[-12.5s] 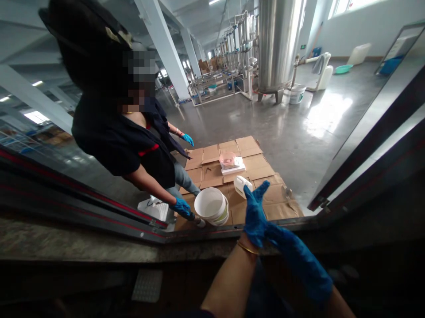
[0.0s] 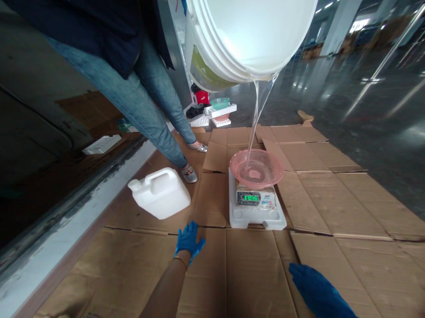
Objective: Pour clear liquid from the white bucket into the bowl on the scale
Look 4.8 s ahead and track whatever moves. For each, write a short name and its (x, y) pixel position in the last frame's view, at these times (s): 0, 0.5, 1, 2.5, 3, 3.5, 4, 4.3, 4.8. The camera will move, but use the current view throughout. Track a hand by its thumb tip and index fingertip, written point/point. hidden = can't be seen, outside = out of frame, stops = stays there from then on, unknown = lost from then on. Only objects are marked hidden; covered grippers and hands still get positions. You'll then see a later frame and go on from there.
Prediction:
right hand: (303, 281)/(292, 271) (307, 290)/(295, 281) (292, 287)/(284, 270) (303, 303)/(287, 290) (303, 303)/(287, 291) (299, 302)/(285, 289) (301, 301)/(287, 289) (302, 304)/(288, 290) (303, 304)/(288, 291)

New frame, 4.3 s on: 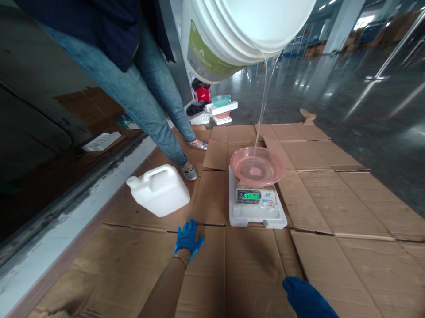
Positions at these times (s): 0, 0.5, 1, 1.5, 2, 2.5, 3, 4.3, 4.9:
white bucket with green label: (244, 32) (244, 33) (244, 34) (243, 35) (244, 33) (243, 34) (240, 36) (225, 44) (231, 44)
right hand: (301, 303)/(287, 289) (301, 303)/(287, 290) (301, 303)/(287, 289) (297, 299)/(285, 286) (297, 299)/(285, 286) (298, 296)/(285, 285) (296, 298)/(284, 285) (299, 299)/(284, 287) (296, 293)/(283, 285)

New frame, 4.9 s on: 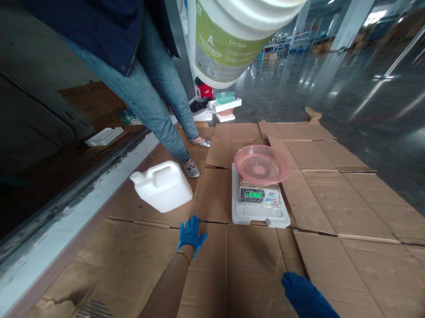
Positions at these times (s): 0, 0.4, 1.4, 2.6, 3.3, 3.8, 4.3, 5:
white bucket with green label: (239, 37) (247, 38) (263, 43) (273, 22) (279, 19) (278, 30) stops

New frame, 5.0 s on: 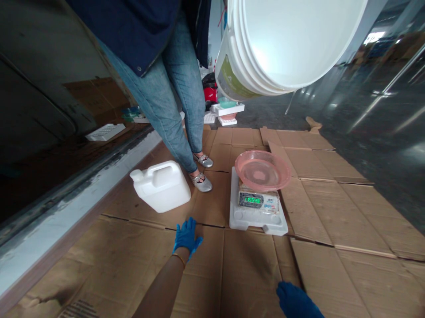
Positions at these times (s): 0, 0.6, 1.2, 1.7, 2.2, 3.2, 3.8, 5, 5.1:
white bucket with green label: (284, 44) (281, 45) (282, 48) (281, 50) (280, 44) (279, 48) (277, 52) stops

